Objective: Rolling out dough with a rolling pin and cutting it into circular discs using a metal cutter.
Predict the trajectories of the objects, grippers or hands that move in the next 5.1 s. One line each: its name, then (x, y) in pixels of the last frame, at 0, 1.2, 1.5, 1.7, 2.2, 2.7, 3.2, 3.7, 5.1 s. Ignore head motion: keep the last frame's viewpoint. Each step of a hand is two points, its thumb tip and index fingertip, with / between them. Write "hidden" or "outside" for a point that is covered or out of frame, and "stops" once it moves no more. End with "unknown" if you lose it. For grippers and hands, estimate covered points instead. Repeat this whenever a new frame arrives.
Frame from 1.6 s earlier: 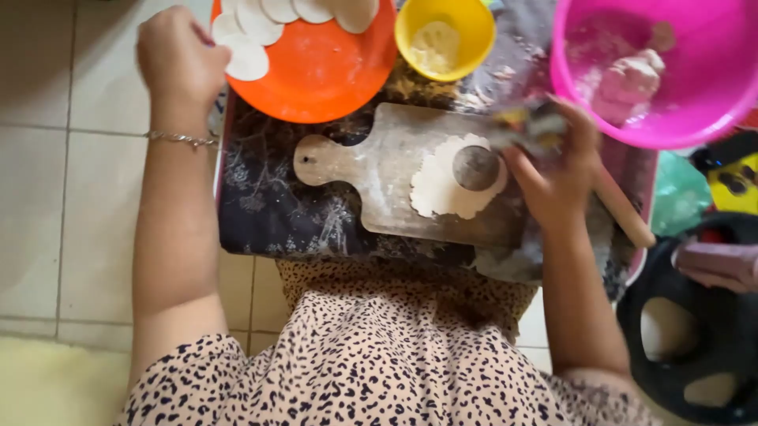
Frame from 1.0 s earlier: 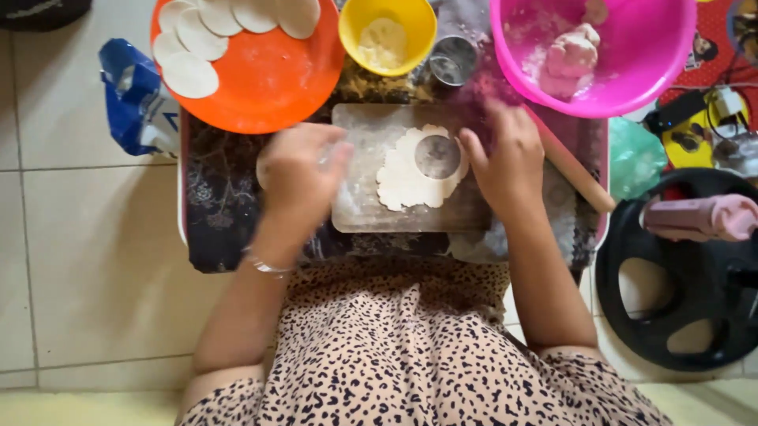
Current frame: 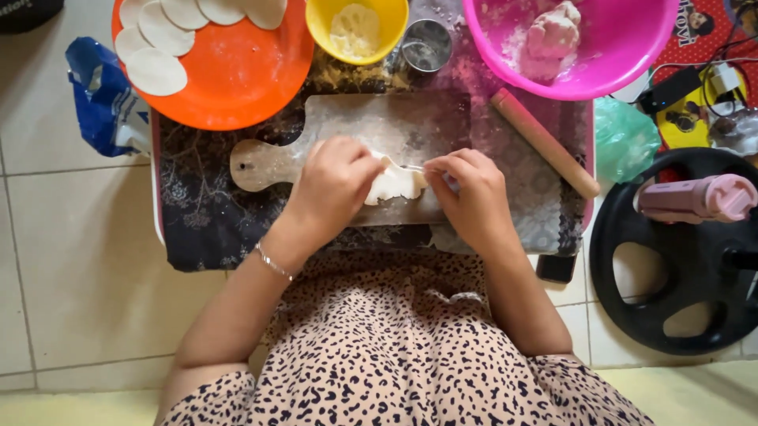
small piece of white dough: (397, 181) (378, 174) (368, 175) (365, 172) (403, 122) (413, 93) (382, 136) (416, 99) (432, 103)
left hand: (379, 164)/(379, 170) (385, 205)/(378, 173) (360, 196)/(357, 173) (341, 186)/(338, 165) (348, 77)/(349, 59) (354, 65)/(351, 33) (350, 76)/(358, 38) (334, 73)/(347, 34) (332, 77)/(343, 33)
right hand: (430, 176)/(427, 170) (396, 187)/(405, 182) (371, 181)/(373, 177) (373, 181)/(386, 137) (411, 100)/(394, 108) (411, 100)/(404, 107) (390, 142)/(375, 130) (397, 93)/(398, 90) (467, 41)/(439, 106)

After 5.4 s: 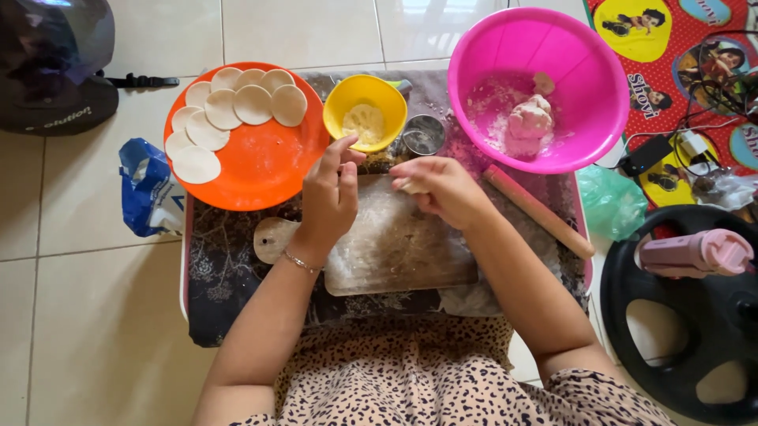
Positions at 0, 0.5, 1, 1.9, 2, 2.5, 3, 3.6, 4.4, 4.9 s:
small piece of white dough: (410, 185) (440, 185) (421, 193) (394, 174) (394, 174) (392, 190) (405, 180) (388, 186) (388, 203) (394, 203)
left hand: (348, 166)/(357, 135) (355, 166)/(358, 135) (353, 166)/(358, 136) (405, 193)/(393, 150) (406, 194)/(397, 162) (403, 201)/(413, 174) (407, 192)/(414, 168) (385, 181)/(401, 172) (378, 176)/(409, 189) (391, 181)/(411, 184)
right hand: (406, 172)/(397, 168) (480, 132)/(453, 182) (403, 182)/(398, 185) (405, 181)/(401, 152) (405, 182)/(403, 150) (399, 182)/(385, 162) (410, 173)/(398, 143) (402, 186)/(389, 153) (385, 212)/(392, 215) (395, 208)/(396, 201)

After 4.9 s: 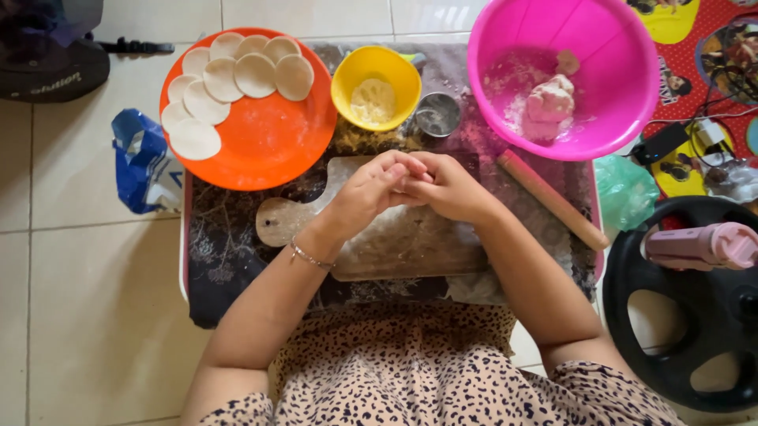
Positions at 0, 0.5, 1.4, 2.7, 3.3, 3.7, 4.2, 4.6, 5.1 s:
small piece of white dough: (400, 183) (344, 177) (407, 178) (405, 177) (405, 180) (403, 171) (395, 183) (402, 184) (387, 175)
left hand: (399, 160)/(419, 164) (318, 133)/(336, 185) (399, 174)/(404, 165) (391, 166)/(385, 158) (400, 170)/(401, 170) (398, 172)/(401, 173) (394, 164)/(407, 197) (390, 161)/(408, 202) (382, 156)/(398, 193)
right hand: (401, 189)/(402, 182) (407, 166)/(401, 154) (384, 192)/(387, 154) (392, 190)/(393, 156) (387, 198)/(390, 157) (406, 172)/(393, 158) (403, 181)/(383, 158) (399, 190)/(383, 166) (424, 160)/(396, 152)

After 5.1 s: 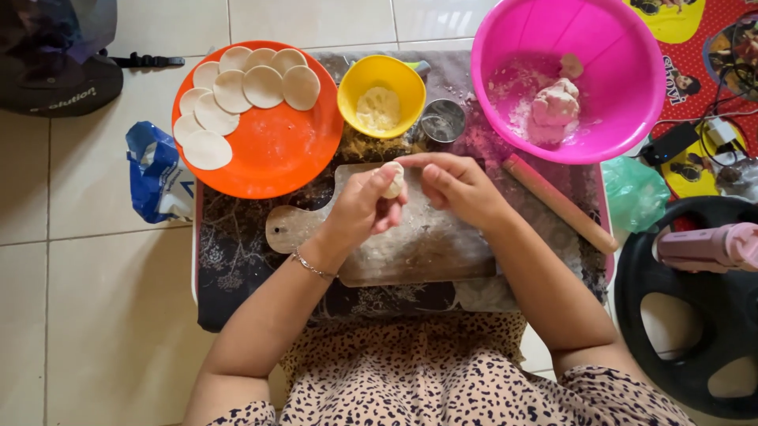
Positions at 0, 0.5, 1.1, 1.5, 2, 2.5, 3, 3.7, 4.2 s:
small piece of white dough: (392, 181) (403, 187) (396, 195) (353, 197) (380, 201) (400, 197) (402, 185) (395, 205) (410, 186)
left hand: (387, 163)/(403, 199) (388, 164)/(425, 180) (382, 159)/(402, 181) (323, 146)/(344, 198) (385, 166)/(416, 147) (395, 151)/(449, 147) (370, 134)/(441, 126) (401, 167)/(422, 147) (410, 190)/(403, 222)
right hand: (428, 166)/(400, 158) (407, 187)/(396, 170) (391, 200)/(394, 145) (414, 173)/(403, 147) (393, 202)/(386, 189) (403, 190)/(397, 182) (405, 191)/(400, 184) (395, 219)/(410, 221) (410, 179)/(425, 218)

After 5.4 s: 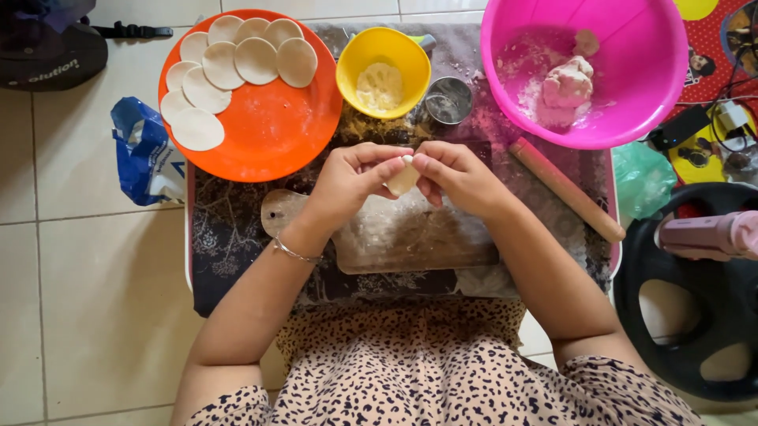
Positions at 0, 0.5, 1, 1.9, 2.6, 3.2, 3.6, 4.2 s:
small piece of white dough: (403, 176) (401, 170) (399, 180) (401, 193) (379, 163) (379, 147) (402, 170) (414, 180)
left hand: (401, 163)/(406, 150) (396, 160)/(400, 148) (406, 174)/(405, 164) (396, 182)/(407, 160) (389, 154)/(384, 140) (387, 155)/(375, 124) (405, 182)/(400, 153) (409, 189)/(408, 195)
right hand: (418, 156)/(418, 178) (411, 178)/(410, 167) (406, 190)/(419, 172) (408, 190)/(424, 205) (428, 168)/(429, 196) (432, 138)/(418, 160) (402, 171)/(424, 197) (405, 173)/(420, 198)

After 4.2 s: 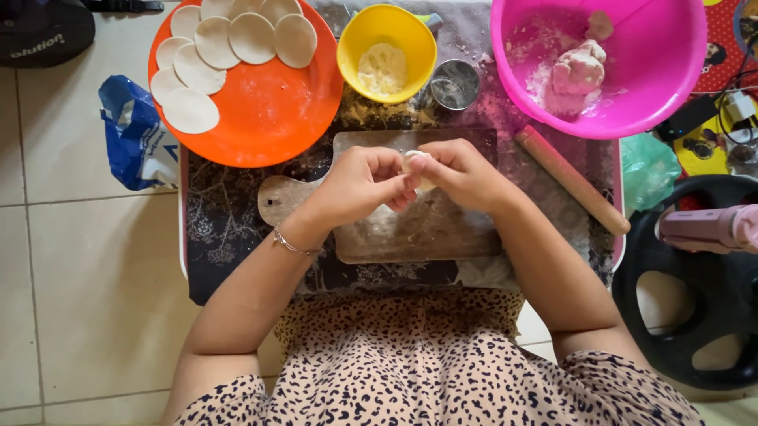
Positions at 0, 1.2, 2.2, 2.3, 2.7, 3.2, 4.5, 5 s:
small piece of white dough: (417, 169) (386, 190) (361, 160) (362, 161) (365, 164) (365, 175) (379, 163) (368, 175)
left hand: (411, 179)/(411, 185) (363, 112)/(424, 139) (344, 115)/(389, 130) (343, 116)/(388, 136) (356, 112)/(398, 97) (375, 148)/(401, 93) (366, 99)/(406, 101) (369, 96)/(425, 99)
right hand: (408, 161)/(423, 188) (396, 193)/(392, 178) (371, 207)/(362, 166) (369, 216)/(362, 174) (390, 195)/(400, 151) (386, 210)/(371, 162) (373, 164)/(372, 151) (370, 180)/(365, 159)

